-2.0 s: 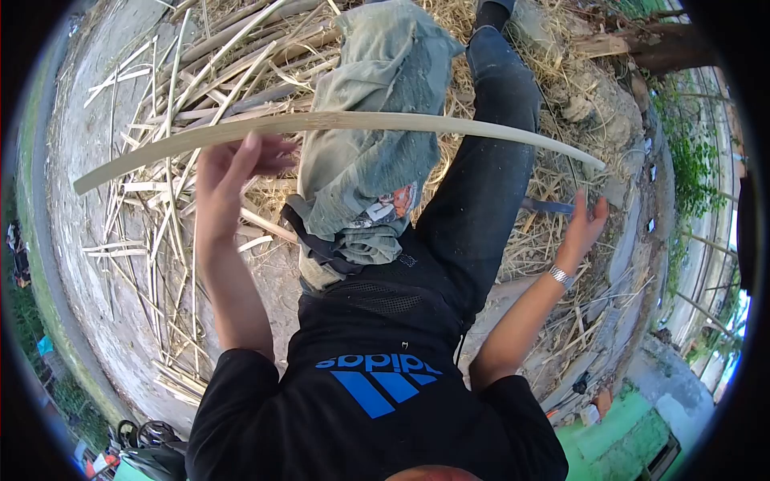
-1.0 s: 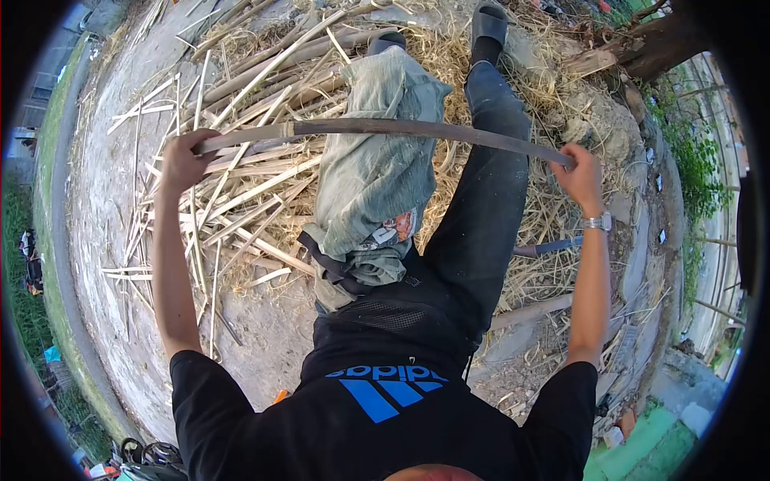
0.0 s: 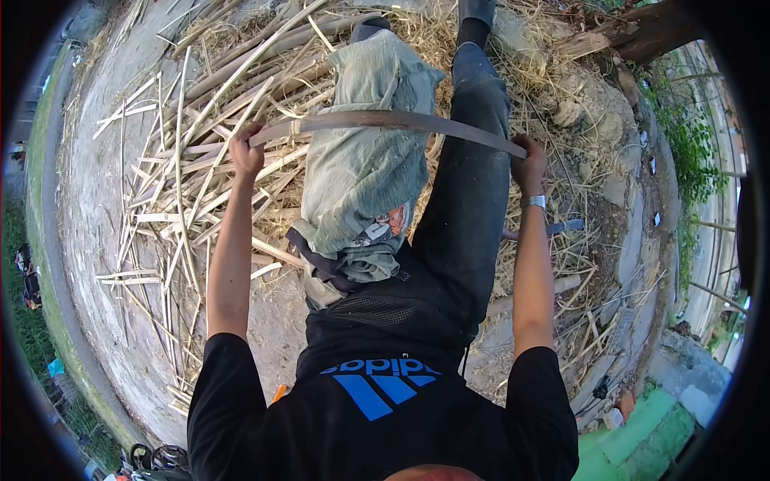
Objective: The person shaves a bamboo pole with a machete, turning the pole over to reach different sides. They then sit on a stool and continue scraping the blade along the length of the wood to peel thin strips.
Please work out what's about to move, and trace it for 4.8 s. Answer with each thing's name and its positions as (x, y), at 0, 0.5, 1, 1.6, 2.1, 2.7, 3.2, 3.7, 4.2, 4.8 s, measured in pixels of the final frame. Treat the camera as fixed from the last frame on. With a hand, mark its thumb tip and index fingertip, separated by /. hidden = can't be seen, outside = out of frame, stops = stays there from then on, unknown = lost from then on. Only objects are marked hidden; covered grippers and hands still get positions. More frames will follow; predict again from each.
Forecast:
long flat bamboo strip: (387, 119) (394, 119) (394, 121) (397, 123) (394, 121) (418, 31) (388, 102) (407, 102) (399, 88) (417, 89)
left hand: (265, 122)/(265, 121) (282, 141)/(288, 138) (284, 150)/(288, 145) (284, 153)/(287, 149) (225, 130)/(219, 135) (149, 91)/(120, 119) (190, 78)/(179, 104) (189, 95)/(172, 110) (191, 124)/(189, 112) (237, 120)/(235, 116)
right hand: (507, 137)/(514, 140) (511, 142)/(515, 144) (510, 156)/(514, 157) (517, 162)/(521, 161) (552, 153)/(562, 169) (623, 149)/(637, 160) (569, 157)/(581, 159) (572, 139)/(589, 151) (530, 97)/(536, 105) (537, 99)/(543, 104)

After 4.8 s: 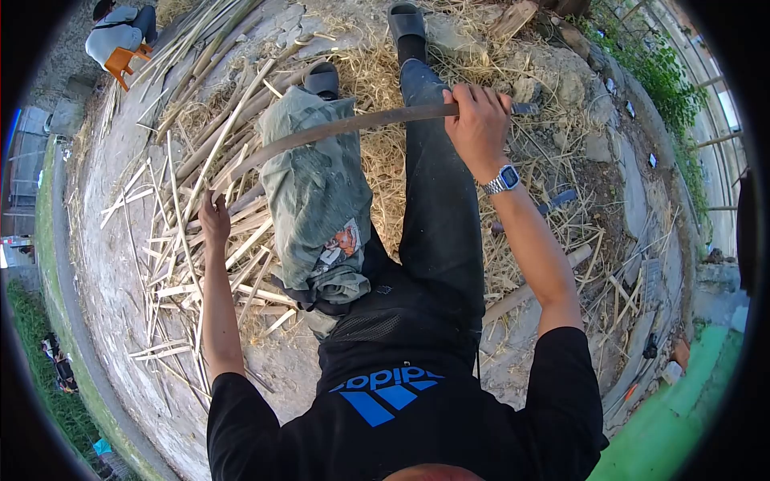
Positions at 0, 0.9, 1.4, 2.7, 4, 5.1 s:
long flat bamboo strip: (349, 124) (371, 130) (387, 103) (343, 121) (309, 113) (320, 114)
machete with wooden handle: (541, 209) (541, 209) (541, 209) (572, 241) (335, 103) (441, 38)
left hand: (218, 191)/(216, 188) (246, 196)/(236, 188) (226, 211)/(228, 216) (234, 236)/(240, 257) (249, 196)/(242, 217) (251, 199)/(237, 216)
right hand: (449, 90)/(458, 93) (444, 109)/(443, 105) (541, 139)/(563, 135) (534, 259)/(547, 250) (370, 142)/(392, 149) (435, 70)/(448, 96)

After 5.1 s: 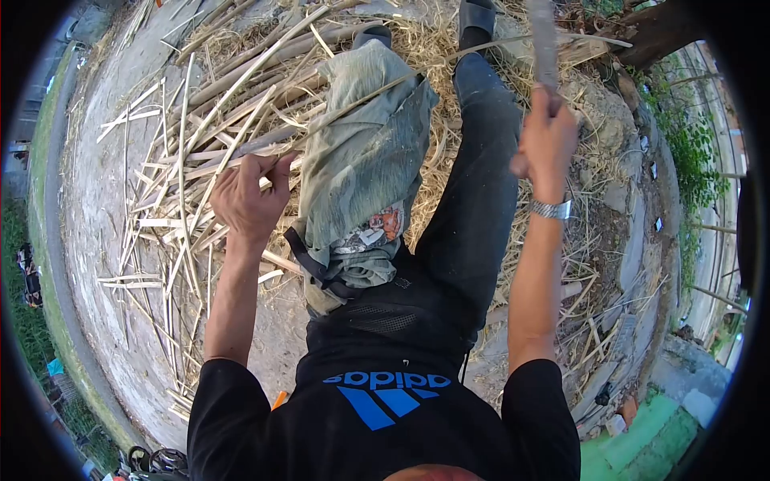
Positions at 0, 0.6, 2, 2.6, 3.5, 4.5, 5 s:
long flat bamboo strip: (403, 79) (424, 70) (437, 87) (493, 60) hidden hidden outside
machete with wooden handle: (545, 54) (559, 47) (331, 90) (679, 108) hidden hidden hidden
left hand: (291, 149)/(270, 165) (278, 152)/(260, 167) (249, 186)/(236, 202) (277, 183)/(264, 199) unknown
right hand: (532, 83)/(531, 112) (544, 80)/(544, 107) (396, 157)/(415, 168) (628, 141)/(621, 153) unknown

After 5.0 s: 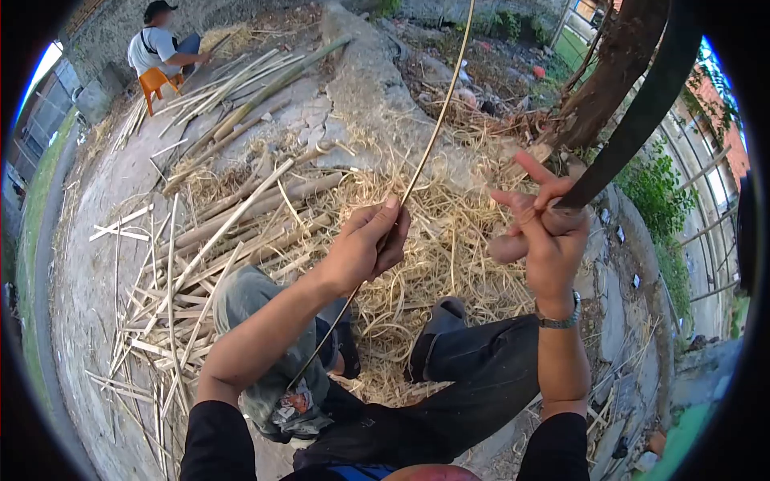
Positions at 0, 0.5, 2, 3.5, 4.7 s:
long flat bamboo strip: (411, 184) (320, 182) hidden hidden hidden
machete with wooden handle: (632, 132) (590, 142) (509, 248) hidden hidden
left hand: (391, 188)/(400, 231) (419, 34)/(400, 65) (414, 224)/(396, 229) (415, 296)/(398, 272) (400, 452)/(425, 409)
right hand: (521, 193)/(538, 198) (529, 207)/(536, 201) (506, 197)/(506, 191) (480, 236)/(479, 234) (499, 285)/(495, 284)

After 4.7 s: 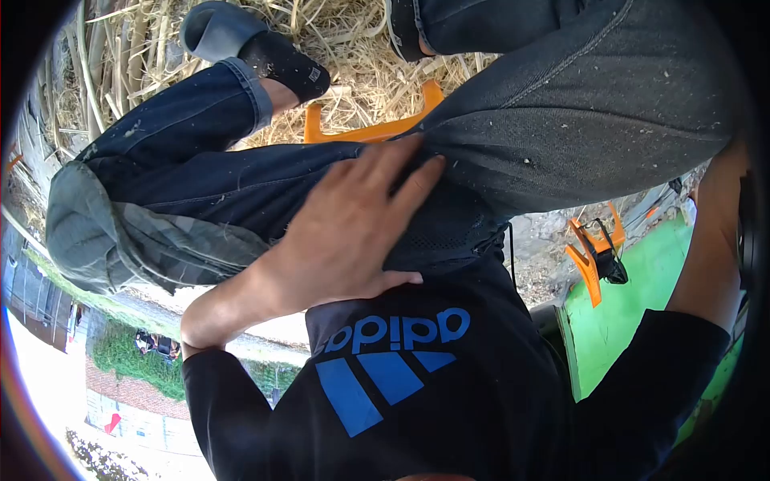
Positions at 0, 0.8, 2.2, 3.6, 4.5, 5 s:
left hand: (414, 268)/(437, 162) (413, 288)/(388, 231) (388, 276)/(391, 255) (262, 466)/(275, 363) (241, 470)/(242, 372) (216, 469)/(201, 379)

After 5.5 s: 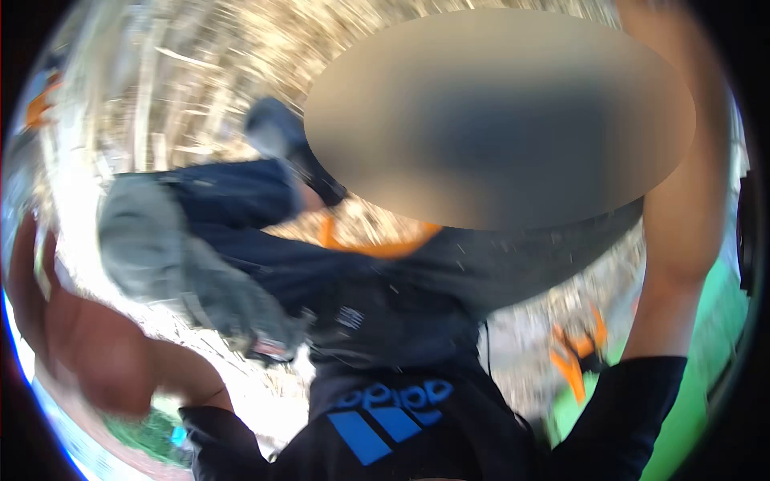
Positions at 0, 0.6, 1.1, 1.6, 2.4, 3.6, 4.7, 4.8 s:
long flat bamboo strip: hidden hidden hidden hidden hidden (98, 405) (125, 219) (136, 235)
machete with wooden handle: hidden hidden hidden hidden hidden hidden (103, 257) (121, 254)

